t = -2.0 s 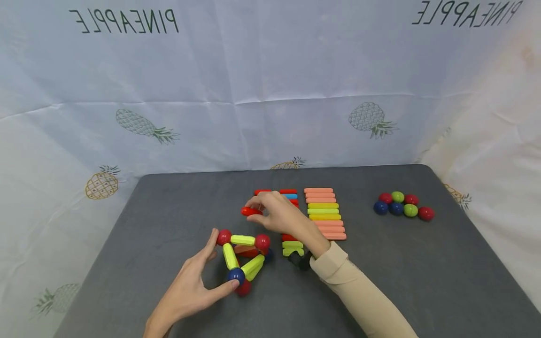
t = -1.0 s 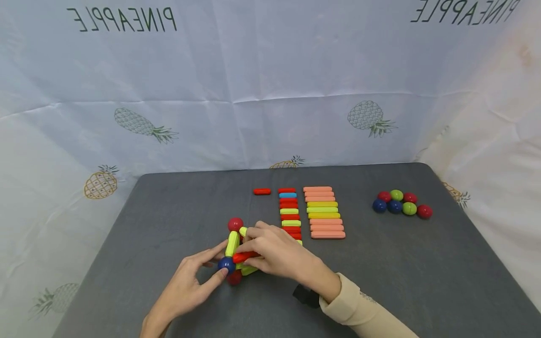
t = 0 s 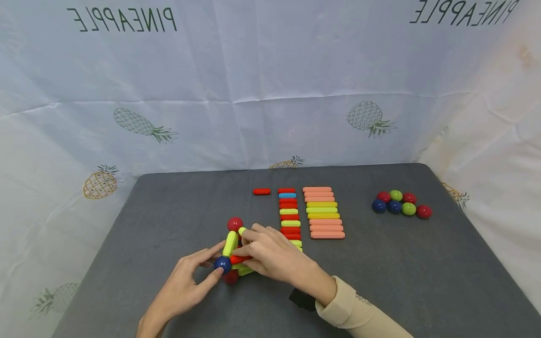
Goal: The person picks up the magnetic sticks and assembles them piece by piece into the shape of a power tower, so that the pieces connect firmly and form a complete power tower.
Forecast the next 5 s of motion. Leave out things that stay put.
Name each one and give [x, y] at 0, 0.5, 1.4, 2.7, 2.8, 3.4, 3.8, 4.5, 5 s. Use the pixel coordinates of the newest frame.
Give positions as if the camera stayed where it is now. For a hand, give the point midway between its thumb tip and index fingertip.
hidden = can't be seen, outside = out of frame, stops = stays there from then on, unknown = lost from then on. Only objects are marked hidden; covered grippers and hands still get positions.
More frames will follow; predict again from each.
magnetic stick-and-ball tower: [235, 254] [234, 254] [246, 254] [249, 255] [249, 255] [249, 256] [249, 256] [251, 257] [251, 262]
short red magnetic stick: [240, 260] [239, 261] [249, 262] [249, 262] [249, 262] [249, 262] [249, 262] [251, 265] [252, 270]
short red magnetic stick: [261, 192] [261, 192] [259, 192] [245, 206] [245, 211] [245, 216] [245, 217] [242, 222] [240, 226]
left hand: [225, 259] [225, 259] [234, 260] [236, 260] [236, 260] [236, 260] [235, 260] [235, 267] [229, 258]
right hand: [236, 264] [233, 267] [257, 194] [243, 212] [243, 216] [243, 221] [244, 220] [281, 251] [290, 261]

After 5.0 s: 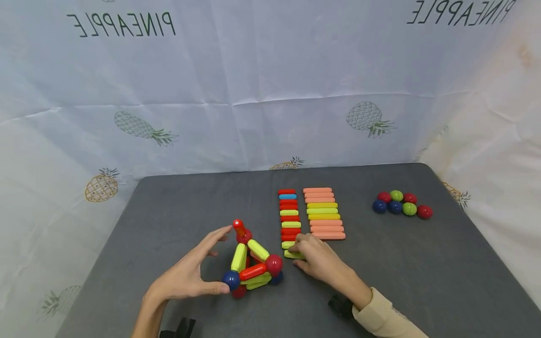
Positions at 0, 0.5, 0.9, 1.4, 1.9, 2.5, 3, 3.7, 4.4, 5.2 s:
magnetic stick-and-ball tower: [251, 264] [253, 272] [247, 278] [245, 266] [244, 266] [244, 267] [246, 264] [253, 270] stops
short red magnetic stick: [253, 271] [255, 279] [256, 280] [256, 260] [257, 260] [257, 261] [258, 255] [261, 257] [261, 256] [257, 253]
short red magnetic stick: [240, 228] [233, 240] [218, 255] [213, 260] [214, 261] [213, 263] [219, 270] [230, 284] stops
short lime magnetic stick: [293, 254] [292, 252] [280, 232] [257, 225] [251, 229] [249, 230] [244, 228] [242, 235] [242, 235] [235, 236]
short lime magnetic stick: [288, 245] [288, 245] [288, 245] hidden hidden hidden [289, 245] [284, 239] [279, 259] [275, 254]
left hand: [229, 260] [238, 264] [229, 269] [227, 271] [228, 272] [227, 274] [231, 281] [233, 272] [239, 269] [238, 272]
right hand: [291, 262] [285, 257] [275, 239] [253, 231] [244, 235] [251, 229] [283, 249] [277, 244] [276, 264] [275, 255]

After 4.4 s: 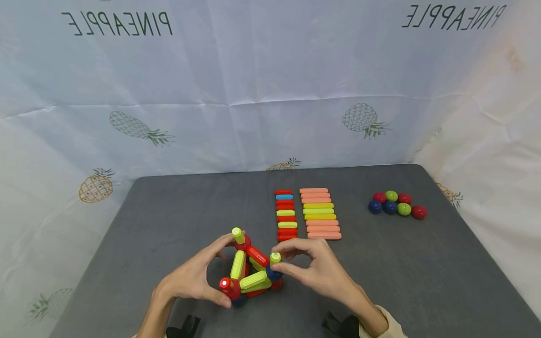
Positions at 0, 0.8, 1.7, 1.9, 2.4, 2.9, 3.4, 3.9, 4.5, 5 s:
magnetic stick-and-ball tower: [249, 270] [247, 270] [252, 276] [253, 276] [257, 278] [256, 263] [256, 260] stops
short red magnetic stick: [258, 256] [253, 253] [249, 262] [249, 262] [252, 267] [247, 256] stops
short red magnetic stick: [227, 285] [229, 287] [261, 299] [262, 298] [276, 296] [279, 268] [279, 262] stops
short lime magnetic stick: [238, 236] [231, 236] [223, 265] [223, 267] [228, 277] [230, 267] stops
short lime magnetic stick: [276, 259] [272, 254] [267, 244] [267, 244] [266, 243] [257, 228] stops
blue magnetic ball: [375, 207] [375, 207] [374, 209] [372, 214] [343, 207] [278, 210] [253, 211] stops
left hand: [236, 269] [234, 272] [234, 277] [235, 279] [239, 288] [239, 277] [240, 273] stops
right hand: [272, 264] [271, 255] [370, 207] [368, 213] [339, 209] [272, 214] [246, 216] [253, 213] [348, 188] [381, 200]

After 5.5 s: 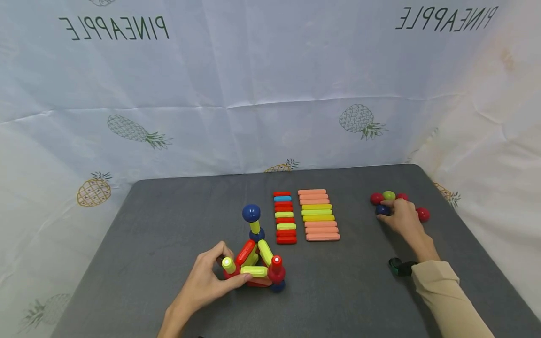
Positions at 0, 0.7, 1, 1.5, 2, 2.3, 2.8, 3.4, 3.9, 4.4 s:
blue magnetic ball: [383, 210] [367, 206] [339, 199] [245, 242] [224, 256] stops
left hand: [240, 275] [235, 271] [232, 272] [232, 271] [230, 270] stops
right hand: [383, 212] [364, 207] [337, 202] [238, 250] [215, 265] [214, 264] [300, 214] [419, 198] [424, 215] [423, 219]

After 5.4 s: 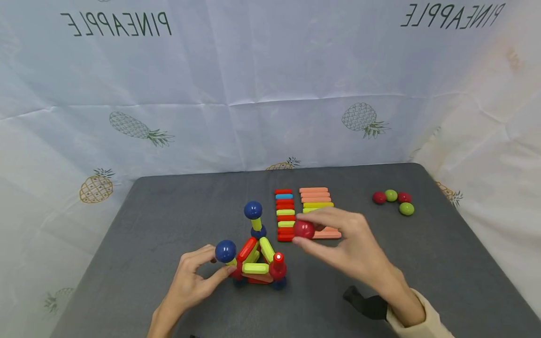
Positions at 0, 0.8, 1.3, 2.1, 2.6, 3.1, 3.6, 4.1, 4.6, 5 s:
magnetic stick-and-ball tower: [254, 254] [254, 255] [254, 254] [254, 255] [254, 255] [253, 260] [252, 266] [250, 261] stops
red magnetic ball: [304, 229] [276, 250] [274, 252] [274, 252] [274, 252] [274, 252] [274, 252] [274, 252] [269, 254] [265, 256]
long pink magnetic stick: [326, 236] [326, 236] [326, 236] [314, 239] [284, 221] [239, 223] [236, 249] [246, 262] stops
right hand: [299, 233] [269, 254] [312, 229] [311, 245] [288, 212] [246, 221] [237, 248] [241, 261] [236, 264] [232, 263]

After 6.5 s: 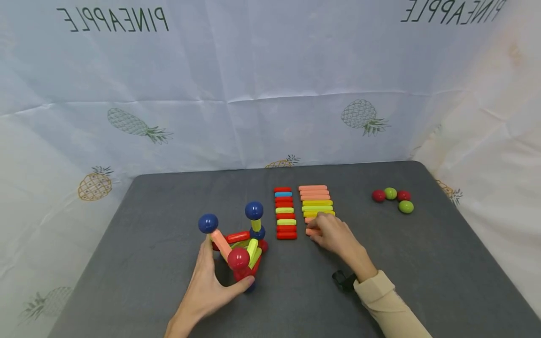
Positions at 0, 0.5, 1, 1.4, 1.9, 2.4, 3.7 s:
magnetic stick-and-ball tower: [238, 248] [244, 266] [245, 265] [242, 259] [239, 259] [237, 257] [225, 253]
short red magnetic stick: [238, 238] [250, 253] [254, 253] [258, 253] hidden hidden [237, 255]
short lime magnetic stick: [210, 238] [233, 237] [240, 233] stops
short lime magnetic stick: [256, 224] [268, 260] [270, 267] hidden hidden hidden [226, 275]
blue magnetic ball: [254, 211] [268, 247] [271, 247] [269, 252] hidden hidden [217, 267]
blue magnetic ball: [208, 223] [225, 226] [239, 212] [241, 217] stops
red magnetic ball: [238, 259] [220, 282] [217, 267] [215, 267] [213, 266] [211, 264] [192, 228]
long pink magnetic stick: [222, 245] [226, 254] [232, 252] [235, 240] [234, 241] [235, 239] [219, 234]
long pink magnetic stick: [314, 232] [300, 216] [231, 235] [235, 261] [236, 271] [233, 272] [205, 248]
left hand: [232, 252] [232, 268] [235, 270] [220, 263] [215, 268] [216, 267] [215, 262]
right hand: [310, 236] [292, 217] [230, 239] [233, 263] [231, 271] [227, 273] [312, 224]

